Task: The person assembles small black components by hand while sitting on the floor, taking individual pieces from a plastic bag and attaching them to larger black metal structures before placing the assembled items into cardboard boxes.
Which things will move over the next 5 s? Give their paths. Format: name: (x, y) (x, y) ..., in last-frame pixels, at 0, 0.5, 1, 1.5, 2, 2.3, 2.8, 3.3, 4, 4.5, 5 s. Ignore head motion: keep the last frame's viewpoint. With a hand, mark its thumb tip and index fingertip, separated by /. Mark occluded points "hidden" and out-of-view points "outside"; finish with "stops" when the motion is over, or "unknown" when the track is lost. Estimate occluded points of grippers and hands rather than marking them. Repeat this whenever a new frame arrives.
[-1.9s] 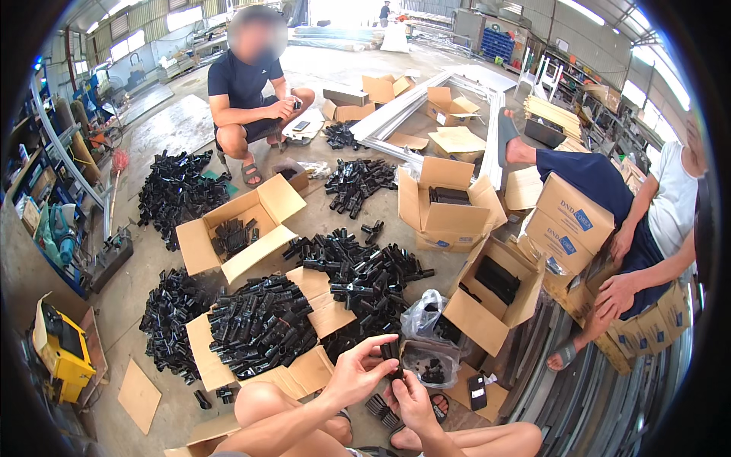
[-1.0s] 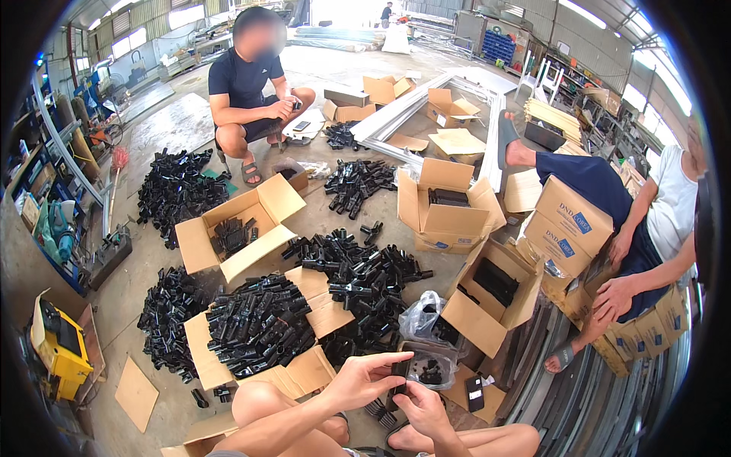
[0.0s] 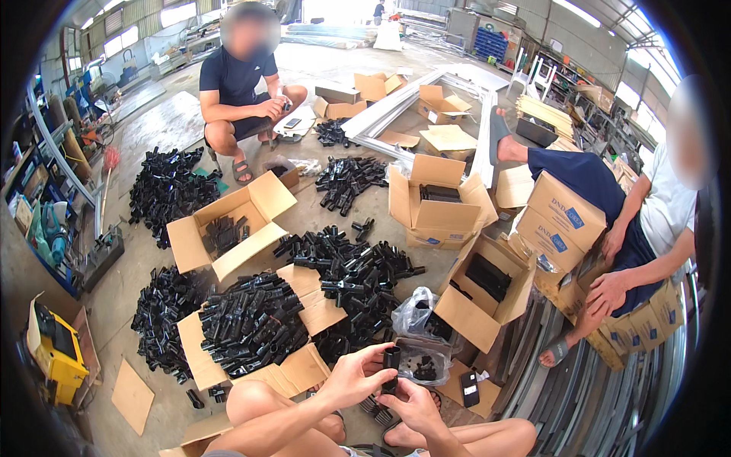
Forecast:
black metal pipe joint: (391, 368) (391, 368) (379, 367) (376, 357) (377, 354) (372, 356) (378, 353) (390, 356) (384, 359) (379, 370) (401, 378)
left hand: (393, 371)/(392, 341) (396, 373)/(395, 341) (387, 371)/(382, 339) (383, 362)/(381, 350) (382, 358)/(385, 352) (383, 359)/(383, 352) (394, 363)/(396, 357) (396, 370)/(395, 357) (381, 376)/(377, 355) (375, 382)/(371, 371) (387, 393)/(388, 376)
right hand: (380, 397)/(381, 384) (379, 398)/(381, 386) (373, 397)/(372, 387) (373, 389)/(370, 376) (372, 387)/(368, 375) (376, 384)/(374, 373) (437, 325)/(445, 315) (444, 308)/(447, 307) (425, 343)/(426, 332) (386, 374)/(381, 370) (603, 358)/(603, 351)

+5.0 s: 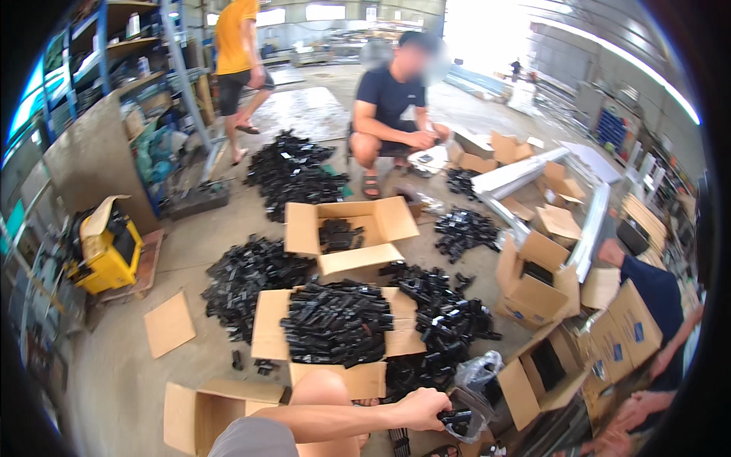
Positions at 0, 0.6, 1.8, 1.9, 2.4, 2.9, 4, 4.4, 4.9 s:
black metal pipe joint: (455, 417) (451, 418) (454, 408) (453, 407) (457, 404) (460, 400) (459, 385) (455, 382) (457, 367)
left hand: (437, 425)/(444, 412) (451, 433)/(452, 410) (447, 415)/(449, 402) (449, 419)/(451, 403) (449, 417)/(457, 397) (448, 416)/(456, 394) (450, 404)/(453, 377) (448, 393)/(453, 369) (449, 384)/(450, 357)
right hand: (615, 441)/(617, 437) (465, 416)/(464, 405) (462, 407)/(459, 402) (464, 406)/(463, 401) (468, 402)/(466, 398) (471, 397)/(469, 393) (458, 419)/(456, 420) (458, 420)/(458, 419) (472, 383)/(474, 380)

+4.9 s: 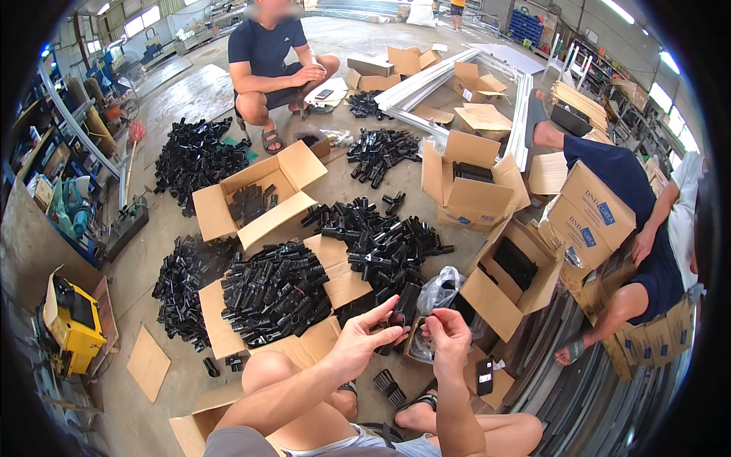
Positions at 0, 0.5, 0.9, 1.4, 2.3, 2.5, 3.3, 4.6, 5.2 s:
black metal pipe joint: (404, 307) (399, 304) (402, 304) (400, 307) (402, 310) (407, 313) (410, 314) (400, 328) (383, 324)
small black nut: (426, 323) (420, 309) (409, 317) hidden hidden hidden hidden hidden hidden
left hand: (399, 330)/(394, 297) (396, 329)/(391, 294) (397, 332)/(392, 294) (397, 334)/(393, 295) (399, 338)/(395, 300) (403, 341)/(401, 302) (405, 343)/(404, 304) (403, 334)/(403, 313) (389, 328)/(391, 306)
right hand: (432, 318)/(433, 313) (419, 314)/(426, 306) (413, 317)/(417, 307) (413, 316)/(416, 307) (416, 314)/(416, 312) (419, 314)/(420, 315) (424, 318)/(423, 317) (427, 340)/(408, 340) (459, 330)/(456, 335)

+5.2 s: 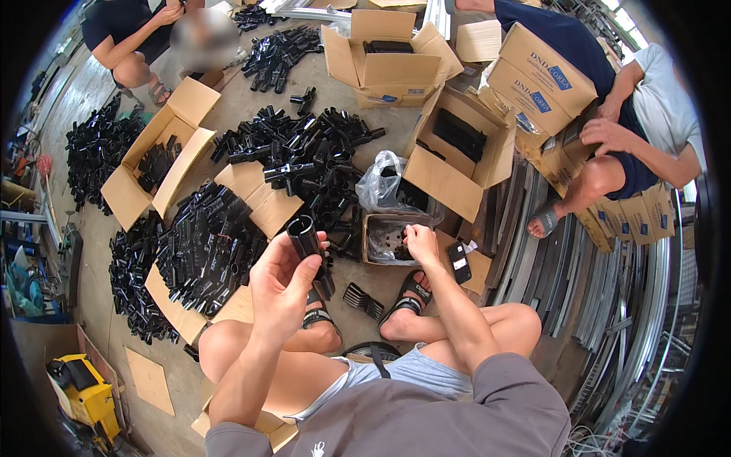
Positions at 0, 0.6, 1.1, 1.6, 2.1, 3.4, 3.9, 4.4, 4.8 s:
black metal pipe joint: (310, 254) (348, 254) (357, 255) (331, 246) (320, 255) (323, 256) (331, 248) (335, 251) (342, 248)
left hand: (319, 257)/(313, 227) (352, 262)/(348, 239) (359, 256)/(352, 232) (341, 250)/(339, 228) (320, 259)/(320, 220) (325, 263)/(327, 234) (338, 269)/(324, 232) (342, 275)/(326, 236) (347, 274)/(328, 239)
right hand: (416, 220)/(414, 227) (416, 180)/(421, 178) (416, 183)/(430, 175) (419, 211)/(422, 207) (360, 255)/(362, 229) (341, 253)/(339, 241) (350, 254)/(348, 245) (359, 253)/(360, 247) (358, 257)/(360, 244)

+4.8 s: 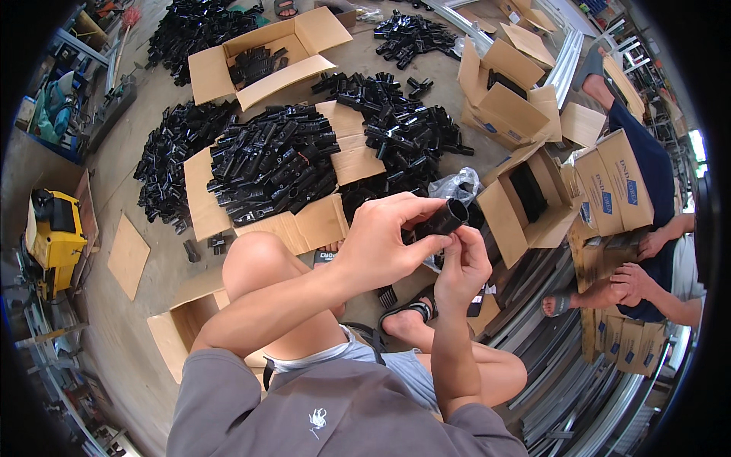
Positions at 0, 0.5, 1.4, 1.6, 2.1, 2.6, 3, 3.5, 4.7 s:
black metal pipe joint: (442, 221) (432, 223) (428, 217) (431, 215) (420, 205) (421, 195) stops
left hand: (444, 243)/(442, 205) (430, 236)/(427, 196) (422, 194)/(435, 204) (423, 197)/(434, 200) (414, 188)/(424, 188) (410, 191)/(420, 183) (412, 190)/(420, 180) (417, 196)/(421, 181) (419, 204)/(419, 181)
right hand: (445, 236)/(451, 226) (447, 221)/(434, 222) (439, 251)/(438, 248) (434, 250)/(433, 248) (454, 231)/(448, 235) (437, 211)/(444, 198) stops

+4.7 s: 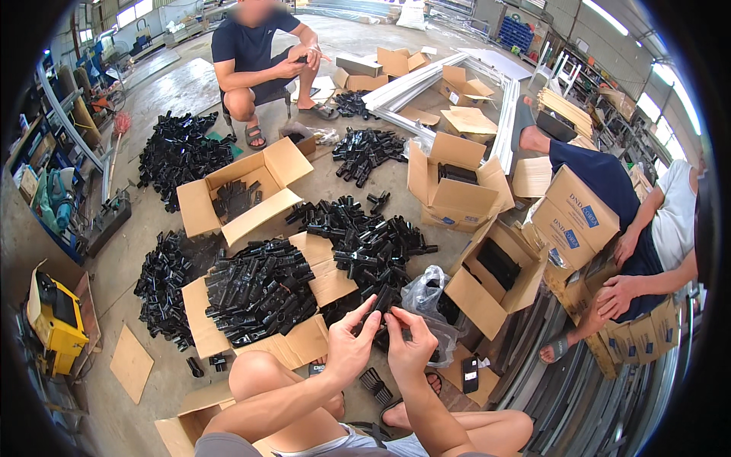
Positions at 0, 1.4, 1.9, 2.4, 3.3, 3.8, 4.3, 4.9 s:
black metal pipe joint: (380, 308) (385, 309) (384, 309) (384, 310) (393, 312) (402, 317) (417, 313) outside
left hand: (377, 314)/(375, 296) (381, 318)/(379, 299) (380, 318)/(378, 298) (381, 319)/(379, 297) (390, 327)/(389, 303) (397, 329)/(396, 305) (418, 316)/(419, 293) outside
right hand: (390, 317)/(396, 310) (393, 319)/(400, 318) (392, 318)/(399, 314) (394, 317)/(399, 314) (403, 322)/(404, 322) (412, 318)/(405, 327) (426, 327)/(417, 330) (417, 342)/(406, 343)

